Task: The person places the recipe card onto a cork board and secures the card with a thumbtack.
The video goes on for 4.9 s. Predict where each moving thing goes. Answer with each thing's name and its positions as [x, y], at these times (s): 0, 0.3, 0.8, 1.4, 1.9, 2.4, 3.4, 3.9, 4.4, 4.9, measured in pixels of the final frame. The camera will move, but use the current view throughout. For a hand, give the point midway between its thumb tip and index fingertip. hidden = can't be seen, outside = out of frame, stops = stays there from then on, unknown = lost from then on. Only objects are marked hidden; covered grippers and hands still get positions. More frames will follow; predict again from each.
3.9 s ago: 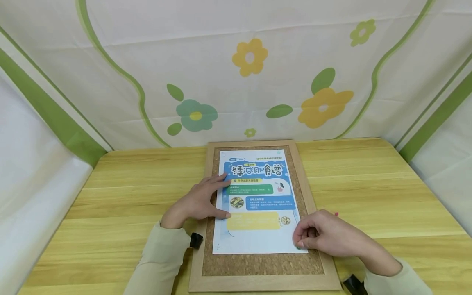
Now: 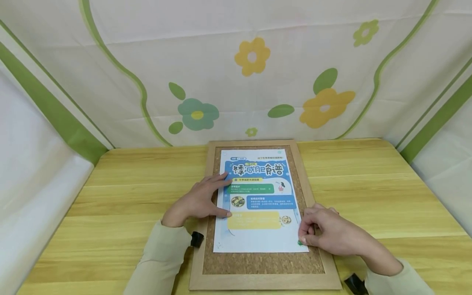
right hand: [302, 244] [302, 244] [302, 244] [302, 244] [302, 243] [303, 243] [349, 232] [341, 220] [334, 218] [334, 218]

